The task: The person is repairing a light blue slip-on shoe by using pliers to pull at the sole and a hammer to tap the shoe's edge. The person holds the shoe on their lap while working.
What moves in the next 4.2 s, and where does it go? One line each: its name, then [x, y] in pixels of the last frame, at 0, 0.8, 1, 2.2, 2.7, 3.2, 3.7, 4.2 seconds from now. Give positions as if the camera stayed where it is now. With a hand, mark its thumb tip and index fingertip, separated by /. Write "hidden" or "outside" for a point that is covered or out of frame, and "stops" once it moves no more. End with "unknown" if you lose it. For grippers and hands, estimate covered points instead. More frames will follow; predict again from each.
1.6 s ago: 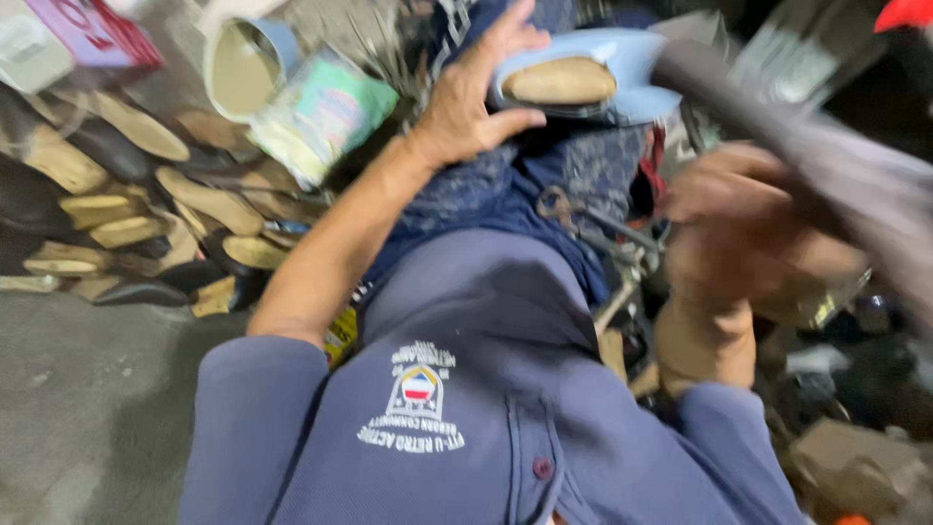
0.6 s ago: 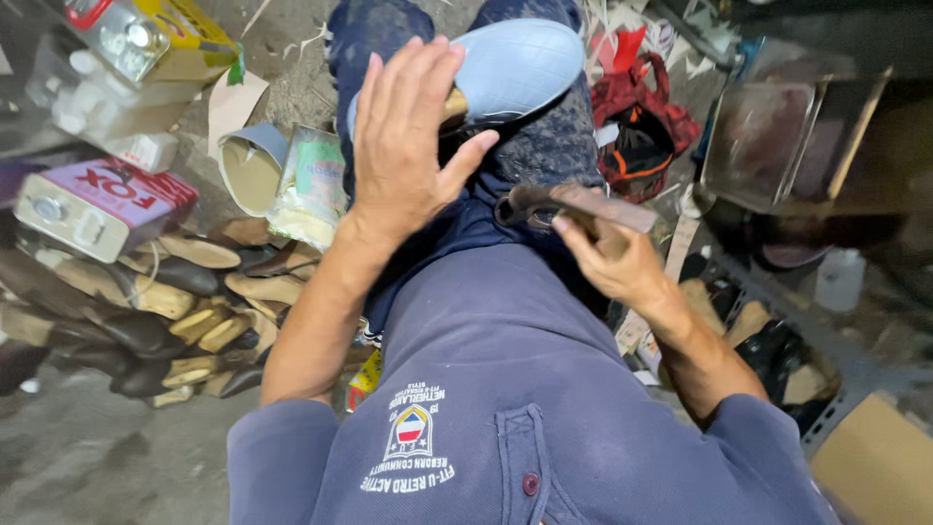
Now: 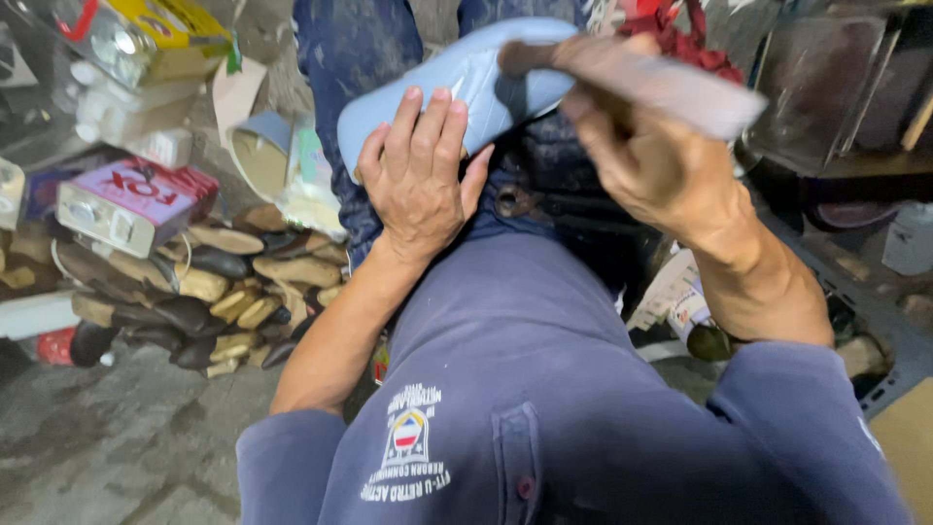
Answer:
light blue slip-on shoe on a wooden last: [464, 85] [479, 81] [480, 71] [458, 85] [443, 96] [442, 89] [445, 84] [451, 90]
cobbler's hammer with wooden handle: [634, 80] [605, 136] [596, 144] hidden outside stops
left hand: [490, 143]/[461, 102] [476, 118]/[454, 68] [467, 94]/[449, 52] [502, 198]/[498, 170] [392, 105]/[445, 39] [361, 85]/[463, 31] [365, 76]/[464, 25] [365, 69]/[464, 16]
right hand: [568, 93]/[571, 82] [564, 146]/[583, 128] [558, 151]/[581, 124] outside outside outside outside outside

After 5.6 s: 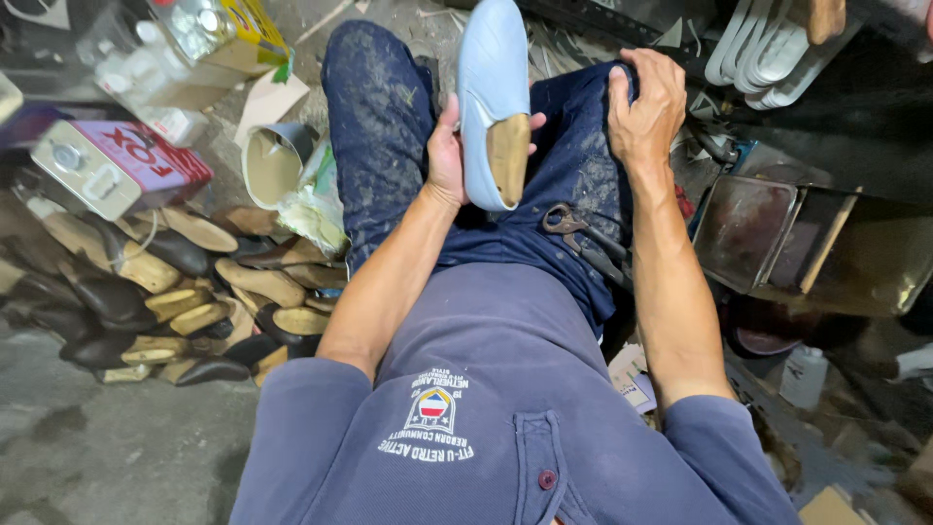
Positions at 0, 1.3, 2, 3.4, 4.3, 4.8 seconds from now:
light blue slip-on shoe on a wooden last: [493, 105] [504, 116] [505, 104] [521, 133] [527, 134] [522, 142]
metal pincer pliers: [583, 238] [583, 238] [583, 238] [539, 212] [541, 215] [554, 226]
left hand: [449, 97]/[519, 84] [455, 108]/[517, 92] [489, 95]/[452, 50] [484, 163]/[476, 127] [491, 175]/[485, 144] [492, 185]/[489, 154]
right hand: [620, 71]/[621, 54] [585, 112]/[586, 75] [517, 131]/[530, 59] [535, 243]/[528, 211] [561, 249]/[545, 207] [567, 266]/[559, 232]

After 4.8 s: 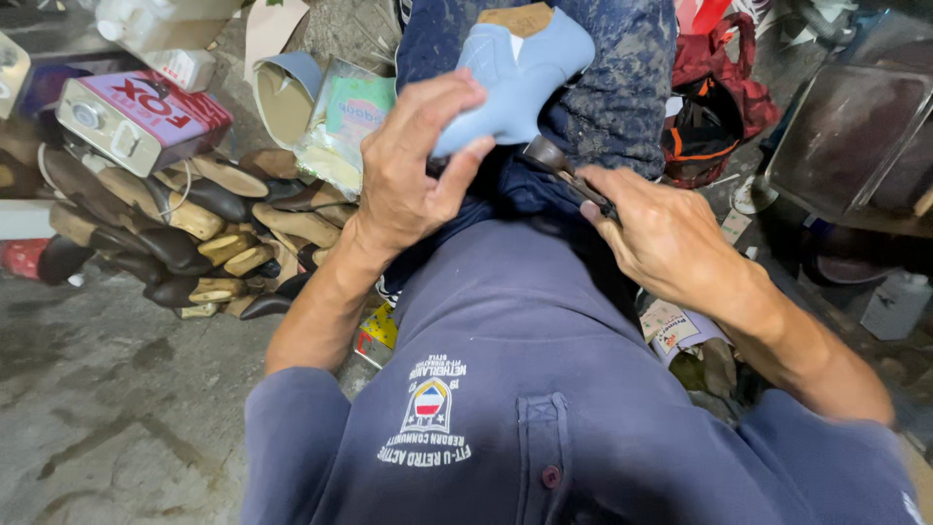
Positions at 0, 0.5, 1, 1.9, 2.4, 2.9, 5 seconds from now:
light blue slip-on shoe on a wooden last: [510, 76] [509, 83] [494, 76] [505, 81] [512, 55] [519, 29] [548, 27]
metal pincer pliers: [569, 175] [541, 174] [553, 210] [525, 157] [528, 129] [526, 68] [510, 72]
left hand: [480, 135]/[473, 93] [478, 150]/[471, 104] [426, 115]/[423, 65] [466, 117]/[469, 66] unknown
right hand: [589, 220]/[581, 177] [587, 205]/[568, 159] [569, 234]/[563, 195] [540, 194]/[537, 159] [546, 167]/[555, 168] [544, 104]/[550, 132] [566, 105]/[543, 65]

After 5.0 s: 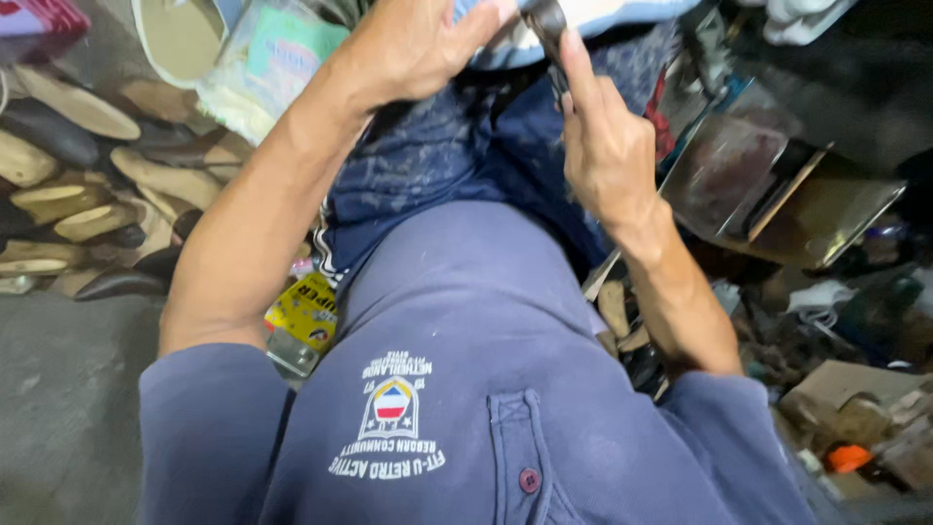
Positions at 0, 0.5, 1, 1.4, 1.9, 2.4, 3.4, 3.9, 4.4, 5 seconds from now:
light blue slip-on shoe on a wooden last: [576, 17] [573, 19] [573, 26] [570, 25] [589, 5] [540, 65] [544, 55] [549, 54] [545, 32] outside
cobbler's hammer with wooden handle: hidden hidden hidden hidden hidden hidden [701, 103] [705, 36] hidden hidden
metal pincer pliers: [554, 51] [559, 122] [585, 83] [594, 88] [557, 176] [585, 188] [585, 188] [585, 188] [585, 188] [563, 180]
left hand: [503, 11]/outside [520, 59]/outside [528, 36]/[501, 15] [552, 41]/[512, 11] [557, 29]/outside [539, 34]/[498, 8] [516, 75]/[523, 17] [524, 93]/outside [518, 70]/outside outside
right hand: [581, 99]/[586, 53] [573, 154]/[569, 129] [606, 107]/[605, 89] [603, 125]/[599, 103] [569, 205]/[575, 191] outside [655, 127]/[642, 122] [656, 59]/[647, 101] outside [572, 197]/[526, 185]

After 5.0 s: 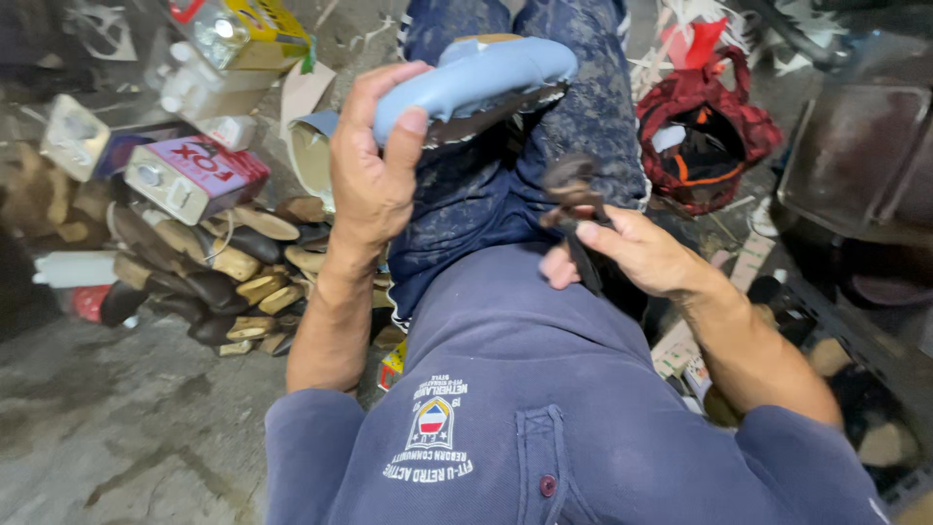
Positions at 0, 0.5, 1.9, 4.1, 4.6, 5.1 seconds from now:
light blue slip-on shoe on a wooden last: [475, 88] [490, 98] [495, 114] [533, 97] [531, 107] [496, 128]
cobbler's hammer with wooden handle: hidden hidden hidden [589, 131] [543, 136] [637, 109]
metal pincer pliers: [577, 216] [506, 173] [520, 197] [574, 231] stops
left hand: [416, 109]/[419, 70] [439, 127]/[435, 83] [453, 155]/[447, 106] [511, 130]/[482, 76] [511, 135]/[478, 84] [471, 142]/[463, 86]
right hand: [582, 231]/[547, 226] [519, 213]/[491, 165] [534, 207]/[533, 197] [554, 142]/[547, 108] [522, 138]/[517, 121] [618, 137]/[600, 100]

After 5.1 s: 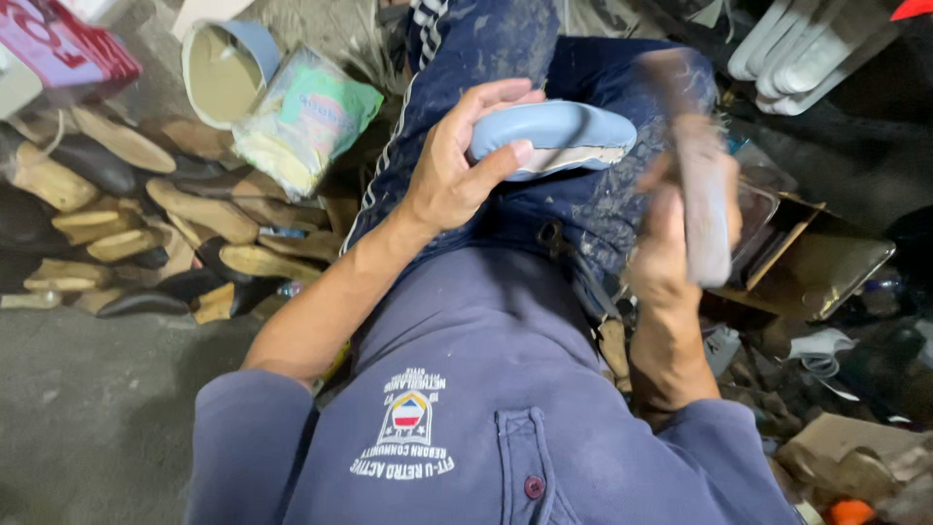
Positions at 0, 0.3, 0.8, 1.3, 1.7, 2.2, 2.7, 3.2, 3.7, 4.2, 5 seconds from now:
light blue slip-on shoe on a wooden last: [551, 140] [574, 133] [574, 125] [577, 134] [568, 131] [552, 131] [545, 92] [557, 158] [595, 144] [594, 138] [593, 128]
cobbler's hammer with wooden handle: [697, 168] [653, 176] [727, 231] [679, 188] [729, 224] [701, 207] [627, 147] [695, 191] [803, 119] [739, 48] [804, 80]
left hand: [527, 147]/[525, 87] [555, 133]/[519, 50] [562, 129]/[517, 48] [554, 136]/[518, 56] [554, 123]/[502, 38] [551, 126]/[500, 38] [535, 109]/[484, 12] [575, 176]/[582, 53] [627, 144]/[624, 27] [621, 136]/[625, 22] [613, 130]/[611, 21]
right hand: [673, 187]/[663, 149] [600, 191]/[613, 179] [628, 182]/[645, 172] [624, 211]/[624, 195] [627, 195]/[641, 190] [617, 190]/[620, 170] [569, 177]/[595, 163] [669, 201]/[666, 178] [786, 138]/[759, 147] [701, 87]/[719, 110] [754, 95]/[721, 108]

